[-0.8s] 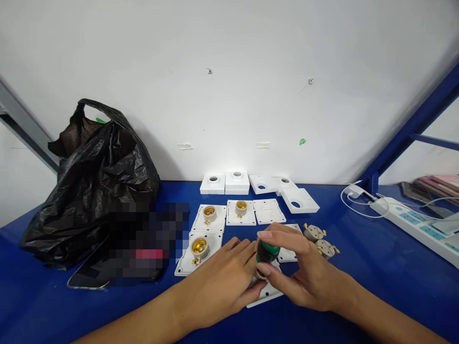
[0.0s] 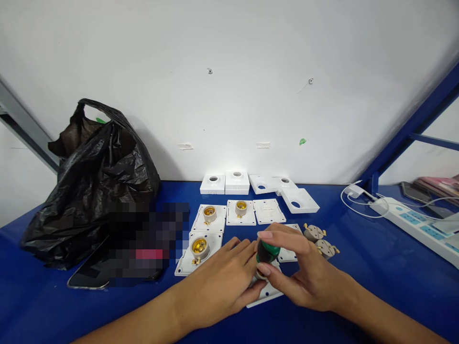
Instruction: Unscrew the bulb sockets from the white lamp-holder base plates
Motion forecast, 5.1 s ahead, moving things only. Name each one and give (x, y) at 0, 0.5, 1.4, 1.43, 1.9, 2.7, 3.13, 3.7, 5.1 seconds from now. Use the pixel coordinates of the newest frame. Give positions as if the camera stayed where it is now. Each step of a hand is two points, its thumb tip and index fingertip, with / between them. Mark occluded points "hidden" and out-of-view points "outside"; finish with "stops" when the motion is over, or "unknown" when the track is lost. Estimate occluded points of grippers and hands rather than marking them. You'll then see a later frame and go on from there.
green and black screwdriver: (268, 250) (267, 250) (268, 251) (268, 251) (269, 244) (267, 241) (269, 239) (272, 243) (271, 249)
left hand: (265, 280)/(263, 279) (266, 280)/(264, 277) (264, 281)/(264, 278) (264, 281)/(264, 278) (263, 283)/(262, 272) (265, 283)/(268, 267) (265, 286)/(262, 275) (268, 288)/(262, 282) (268, 294)/(266, 282)
right hand: (265, 265)/(257, 239) (265, 264)/(256, 238) (264, 266)/(257, 235) (263, 267)/(257, 236) (266, 258)/(259, 229) (268, 253)/(254, 222) (272, 249)/(258, 220) (270, 257)/(261, 226) (267, 265)/(256, 238)

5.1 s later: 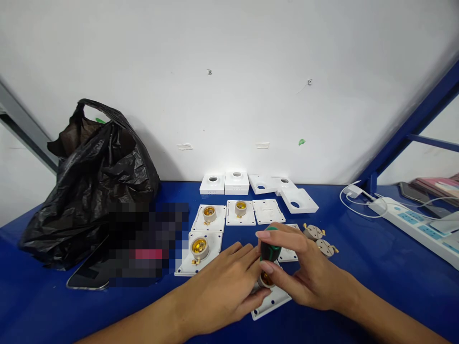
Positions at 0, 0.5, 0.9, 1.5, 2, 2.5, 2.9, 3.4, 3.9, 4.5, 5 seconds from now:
green and black screwdriver: (270, 248) (268, 254) (268, 255) (268, 255) (268, 256) (268, 256) (268, 258) stops
right hand: (266, 265)/(256, 237) (268, 269)/(252, 244) (266, 268)/(253, 250) (265, 269)/(251, 251) (265, 270)/(251, 252) (266, 271)/(251, 254) (264, 270)/(249, 254) stops

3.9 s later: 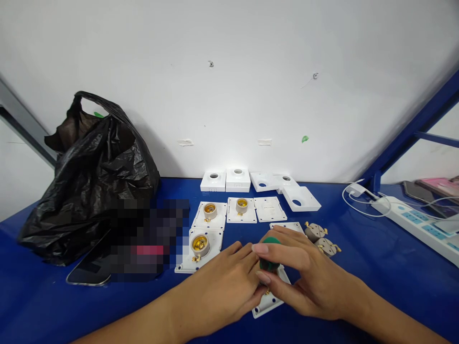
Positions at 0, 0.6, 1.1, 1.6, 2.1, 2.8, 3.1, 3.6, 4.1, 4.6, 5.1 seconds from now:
left hand: (266, 288)/(272, 276) (266, 288)/(273, 274) (267, 290)/(272, 275) (266, 288)/(271, 273) (265, 288)/(272, 274) (263, 285)/(269, 280) (262, 285)/(270, 279) (261, 283)/(269, 280) (261, 283)/(268, 282) (261, 283)/(266, 282) (266, 284)/(263, 285)

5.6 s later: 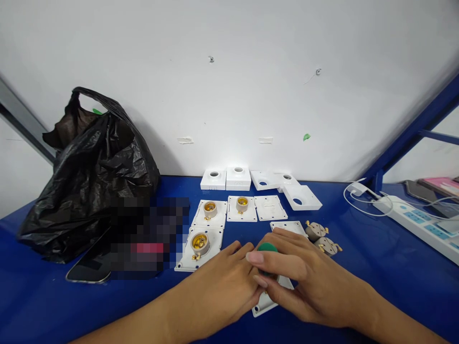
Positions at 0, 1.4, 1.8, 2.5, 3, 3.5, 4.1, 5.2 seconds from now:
green and black screwdriver: (268, 262) (267, 262) (268, 262) (269, 260) (277, 247) (275, 239) (282, 248) (287, 247)
white base plate with bulb socket: (265, 297) (265, 297) (265, 297) (268, 293) (271, 290) (272, 287) (273, 289) (272, 291)
left hand: (266, 285)/(261, 286) (264, 287)/(259, 289) (264, 288)/(258, 291) (265, 283)/(271, 274) (268, 289)/(268, 274) (270, 289)/(270, 273) (273, 298)/(271, 269) (274, 294)/(270, 278)
right hand: (265, 272)/(239, 255) (266, 272)/(239, 261) (265, 272)/(240, 263) (264, 275)/(249, 256) (271, 270)/(266, 235) (281, 242)/(270, 222) (294, 251)/(279, 239) (271, 256)/(270, 227)

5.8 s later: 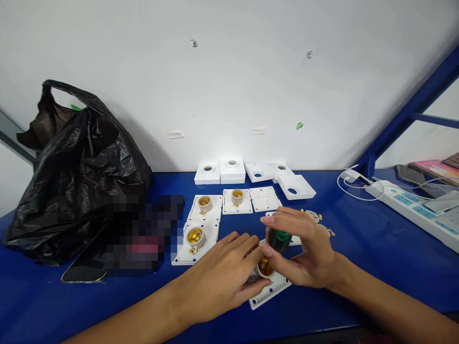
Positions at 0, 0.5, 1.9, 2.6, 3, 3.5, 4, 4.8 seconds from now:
green and black screwdriver: (278, 240) (280, 240) (283, 244) (281, 253) (278, 255) (273, 258) (271, 267) (269, 270)
white base plate with bulb socket: (268, 279) (268, 279) (268, 280) (265, 284) (265, 284) (264, 286) (263, 292) (262, 294)
left hand: (270, 283)/(265, 268) (270, 282)/(264, 268) (268, 284)/(265, 266) (266, 284)/(262, 273) (266, 283)/(261, 276) (265, 279)/(266, 276) (263, 278)/(259, 280) (261, 279)/(264, 274)
right hand: (268, 244)/(264, 218) (264, 242)/(263, 217) (263, 246)/(260, 222) (259, 260)/(253, 238) (260, 262)/(249, 245) (258, 263)/(244, 247) (257, 267)/(237, 255) (255, 269)/(233, 258)

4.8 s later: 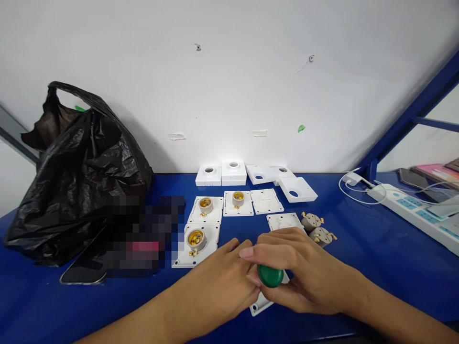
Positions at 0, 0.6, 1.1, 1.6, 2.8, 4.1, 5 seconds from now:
green and black screwdriver: (270, 274) (287, 244) (284, 228) (289, 224) (288, 229) (282, 225) (283, 226)
white base plate with bulb socket: (263, 298) (267, 282) stops
left hand: (261, 282)/(265, 278) (267, 289)/(271, 262) (272, 284)/(270, 265) (270, 287)/(267, 270) stops
right hand: (256, 273)/(233, 261) (263, 245)/(261, 240) (274, 242)/(263, 236) (272, 236)/(267, 225) (253, 249)/(270, 238) (263, 238)/(289, 204) (262, 236)/(288, 205)

